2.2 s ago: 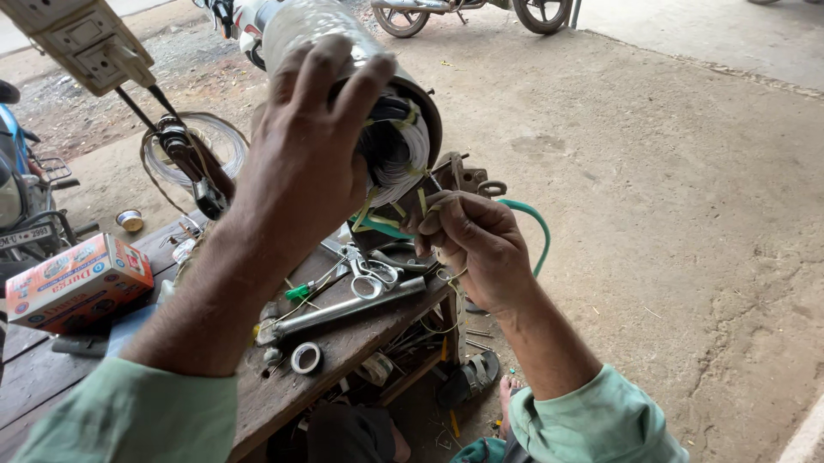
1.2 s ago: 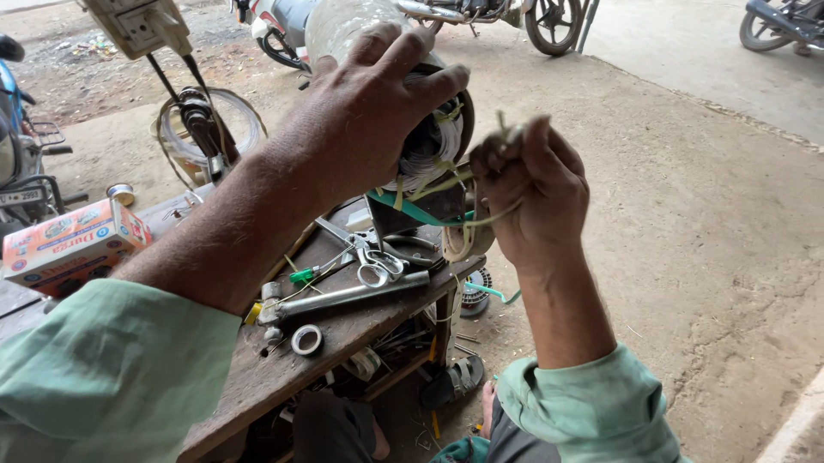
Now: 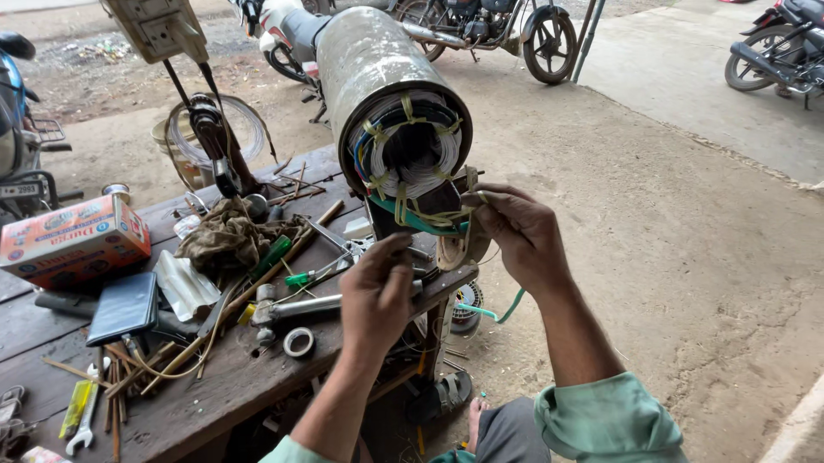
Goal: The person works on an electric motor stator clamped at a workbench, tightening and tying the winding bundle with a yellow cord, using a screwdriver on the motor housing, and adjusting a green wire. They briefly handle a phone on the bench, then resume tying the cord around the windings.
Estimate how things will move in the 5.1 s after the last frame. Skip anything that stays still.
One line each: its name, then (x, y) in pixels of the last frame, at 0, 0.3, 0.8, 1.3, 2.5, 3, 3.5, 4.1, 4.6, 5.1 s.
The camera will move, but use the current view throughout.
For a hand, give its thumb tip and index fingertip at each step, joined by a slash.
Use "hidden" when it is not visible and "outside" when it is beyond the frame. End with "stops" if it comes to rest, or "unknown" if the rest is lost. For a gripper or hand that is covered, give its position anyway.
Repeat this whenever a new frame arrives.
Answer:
yellow binding cord: (444, 216) (443, 223) (438, 226) (447, 227) (477, 196) (450, 236) (443, 219) (426, 230) (391, 255) (405, 256)
green sleeved wire: (438, 229) (434, 227) (535, 233) (498, 219) (517, 227) stops
left hand: (401, 259)/(404, 236) (444, 240)/(445, 210) (445, 255)/(443, 221) (432, 242)/(423, 244) (400, 245)/(372, 210) (400, 154)/(433, 84) (408, 159)/(459, 108) (411, 164)/(455, 115) (409, 158)/(457, 111) (400, 165)/(415, 82)
right hand: (487, 210)/(474, 199) (493, 224)/(484, 212) (467, 233)/(473, 218) (477, 240)/(488, 233) (541, 164)/(504, 171) (512, 221)/(484, 260) (508, 217)/(476, 244) (504, 264)/(472, 240) (342, 328)/(370, 340) (430, 276)/(412, 270)

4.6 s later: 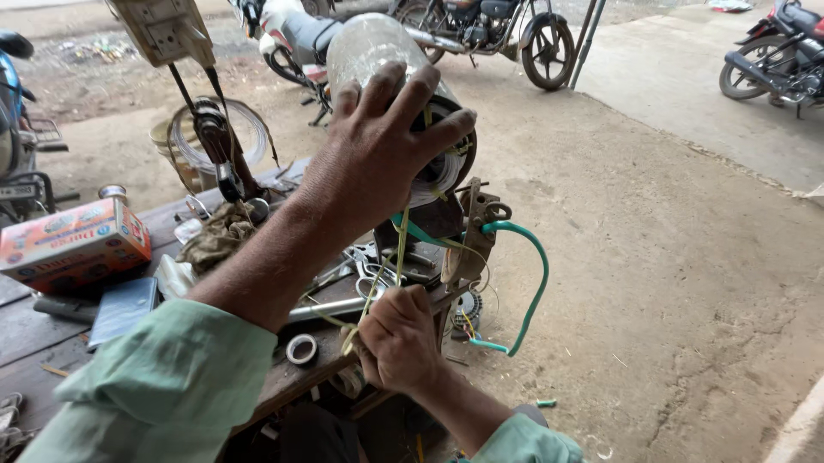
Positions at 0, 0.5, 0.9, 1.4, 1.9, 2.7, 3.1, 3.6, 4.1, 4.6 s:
yellow binding cord: (400, 264) (424, 269) (434, 296) (406, 273) (402, 237) (415, 236) (418, 223) (422, 234) (420, 242) (434, 209)
left hand: (420, 167)/(471, 122) (413, 175)/(432, 93) (418, 296)/(420, 270) (386, 312)/(394, 297) (365, 218)/(369, 150) (387, 204)/(389, 189) (395, 209)/(398, 202) (398, 209)/(403, 202) (397, 213)/(406, 195) (399, 206)/(409, 199)
right hand: (351, 337)/(378, 350) (450, 290)/(430, 283) (457, 376)/(447, 357) (437, 267)/(440, 250) (414, 239)/(410, 227) (418, 237)/(422, 223) (423, 215)/(427, 203) (433, 245)/(433, 245) (398, 259)/(395, 266) (454, 208)/(438, 225)

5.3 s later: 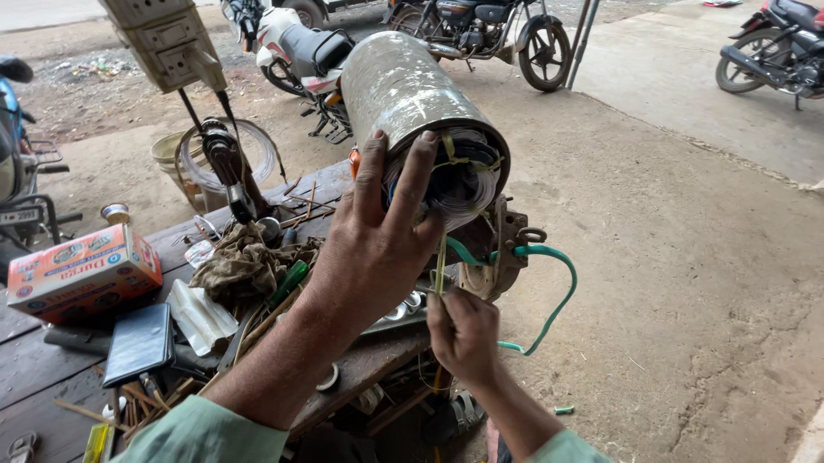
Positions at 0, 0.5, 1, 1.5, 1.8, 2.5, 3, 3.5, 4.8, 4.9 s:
yellow binding cord: (440, 268) (464, 278) (471, 223) (491, 257) (486, 254) (493, 253) (500, 265) (468, 291) (468, 259) (468, 254)
left hand: (427, 224)/(425, 212) (439, 229)/(434, 221) (442, 228)/(432, 219) (444, 269)/(429, 243) (466, 276)/(477, 278) (462, 285)/(467, 285) (446, 303)/(454, 289) (474, 300)/(472, 281) (488, 344)/(497, 322) (491, 342)/(502, 323)
right hand: (429, 293)/(438, 314) (472, 305)/(470, 332) (505, 223)/(512, 263) (524, 281)/(507, 278) (525, 277)/(504, 278) (561, 286)/(547, 279) (562, 313)/(540, 312) (490, 359)/(481, 362) (462, 271)/(452, 253) (464, 267)/(457, 246)

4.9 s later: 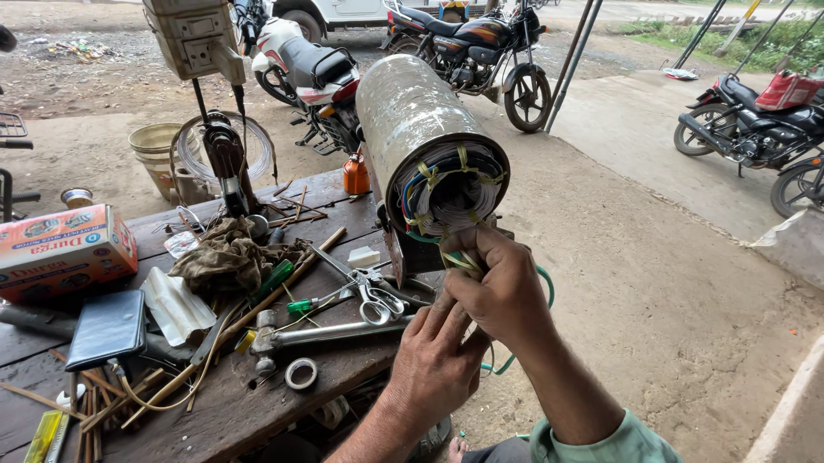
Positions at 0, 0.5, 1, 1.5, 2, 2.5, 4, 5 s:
yellow binding cord: (461, 262) (461, 270) (463, 231) (460, 276) (426, 278) (412, 279) (481, 296) (444, 259)
left hand: (474, 346)/(486, 329) (503, 363)/(484, 360) (401, 289)/(388, 303) (474, 375)/(453, 367) (410, 242)/(448, 204) (435, 221)/(418, 202) (453, 243)/(396, 200) (438, 311)/(446, 314)
right hand: (457, 272)/(452, 253) (514, 281)/(493, 306) (545, 149)/(549, 192) (509, 253)/(496, 222) (431, 248)/(450, 210) (426, 237)/(446, 207) (471, 280)/(472, 242) (460, 292)/(445, 300)

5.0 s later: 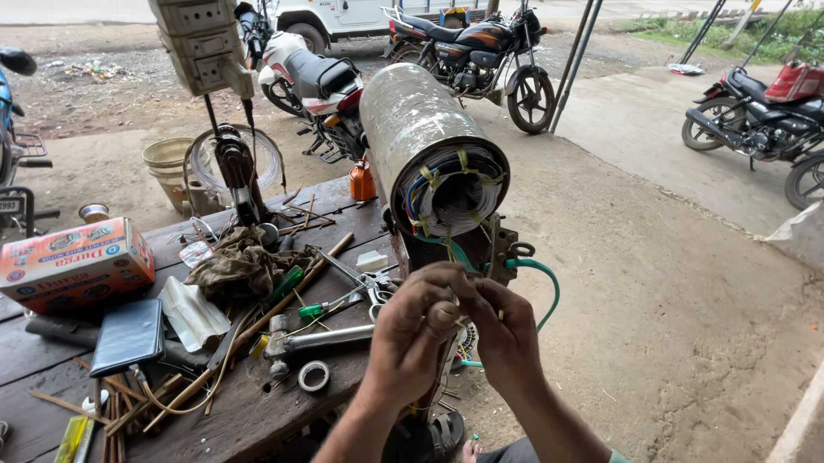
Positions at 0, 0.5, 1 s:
left hand: (448, 306)/(456, 310) (443, 294)/(435, 298) (455, 326)/(467, 306)
right hand: (469, 289)/(454, 298) (495, 228)/(500, 258) (489, 292)/(481, 285)

